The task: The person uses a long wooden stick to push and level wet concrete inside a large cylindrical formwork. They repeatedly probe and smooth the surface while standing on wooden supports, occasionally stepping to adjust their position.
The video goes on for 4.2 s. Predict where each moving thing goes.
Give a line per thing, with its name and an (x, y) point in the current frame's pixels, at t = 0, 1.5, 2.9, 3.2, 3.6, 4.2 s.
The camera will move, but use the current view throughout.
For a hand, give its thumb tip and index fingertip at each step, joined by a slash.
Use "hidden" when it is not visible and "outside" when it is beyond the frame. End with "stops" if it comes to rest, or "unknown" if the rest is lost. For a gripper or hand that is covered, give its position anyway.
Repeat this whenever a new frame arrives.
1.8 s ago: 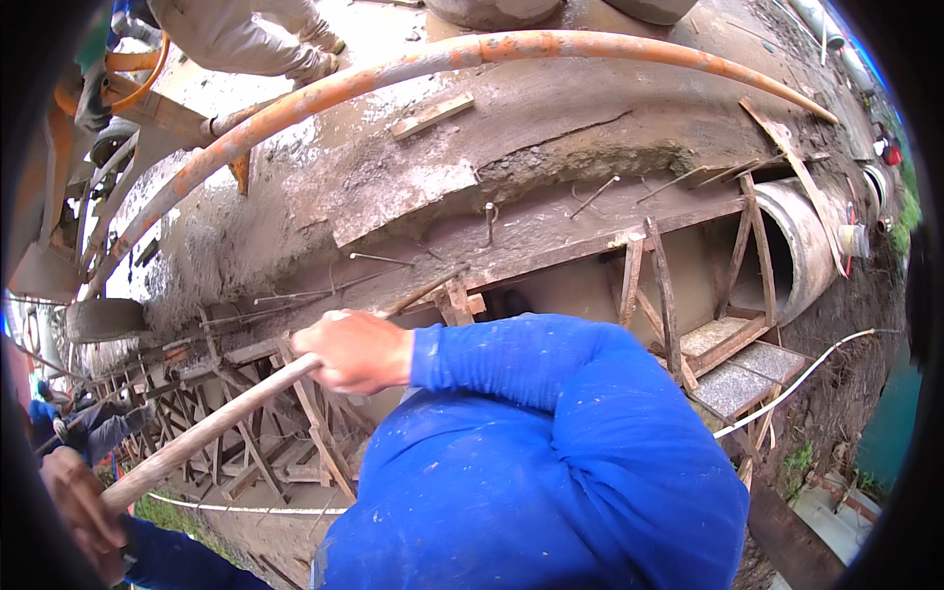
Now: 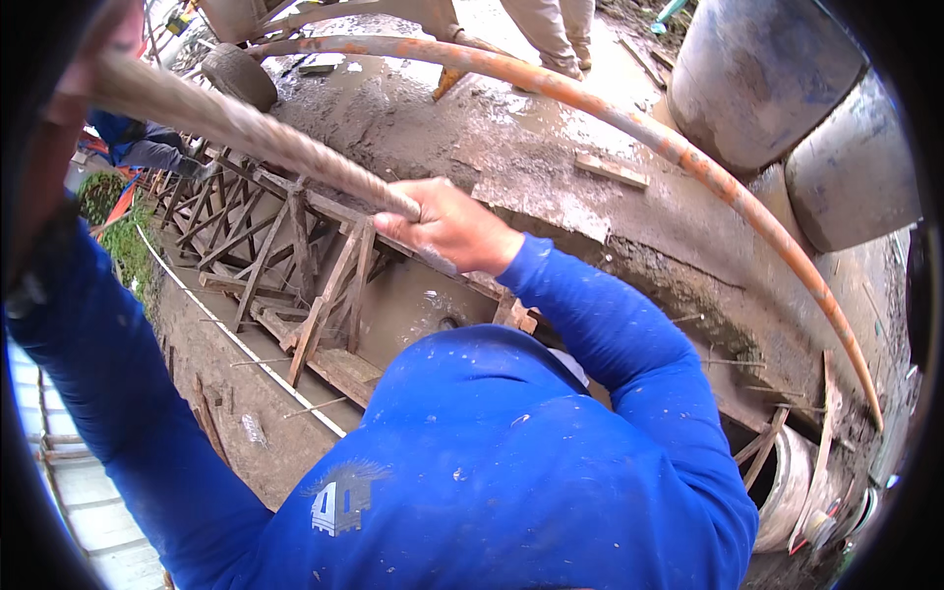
long wooden stick: (376, 193) (345, 354) (436, 288) stops
right hand: (381, 227)/(404, 227) (532, 301)/(536, 297) (569, 303)/(577, 303) (575, 334)/(586, 332) (544, 322)/(552, 324) (592, 353)/(596, 358)

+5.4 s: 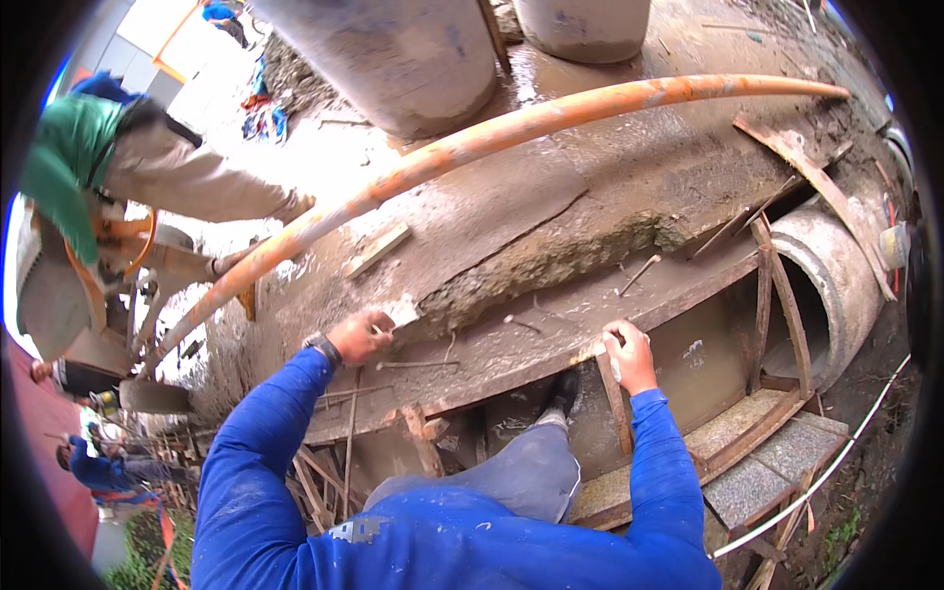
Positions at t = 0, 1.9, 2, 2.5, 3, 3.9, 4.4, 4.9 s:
short wooden block: (378, 249) (378, 249) (378, 249) (378, 249) (381, 251) (354, 401) (455, 426) (628, 333)
left hand: (388, 340)/(389, 329) (447, 196)/(427, 155) (448, 196)/(430, 155) (413, 194)/(414, 186) (366, 278)/(359, 266) (330, 420)/(327, 409) (418, 438)/(415, 415) (446, 449)/(445, 442)
right hand: (607, 337)/(608, 335) (738, 215)/(738, 213) (738, 212)/(736, 211) (751, 218)/(750, 218) (746, 276)/(754, 270) (467, 412)/(465, 403) (499, 433)/(500, 415) (620, 360)/(624, 363)

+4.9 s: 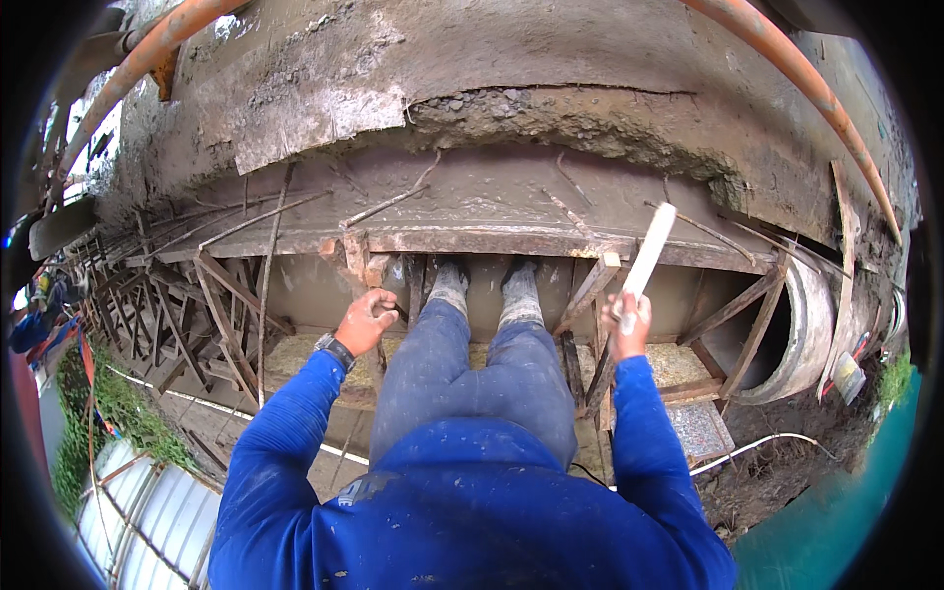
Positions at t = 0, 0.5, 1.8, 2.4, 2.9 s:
short wooden block: (645, 263) (577, 255) (581, 241) (577, 231) (506, 197)
left hand: (393, 315)/(391, 301) (402, 303)/(403, 291) (385, 355)/(390, 347) (381, 355)/(385, 347) (366, 351)/(371, 344)
right hand: (627, 291)/(626, 292) (567, 293)/(573, 294) (605, 265)/(606, 240) (585, 257)/(595, 232) (523, 228)/(533, 209)

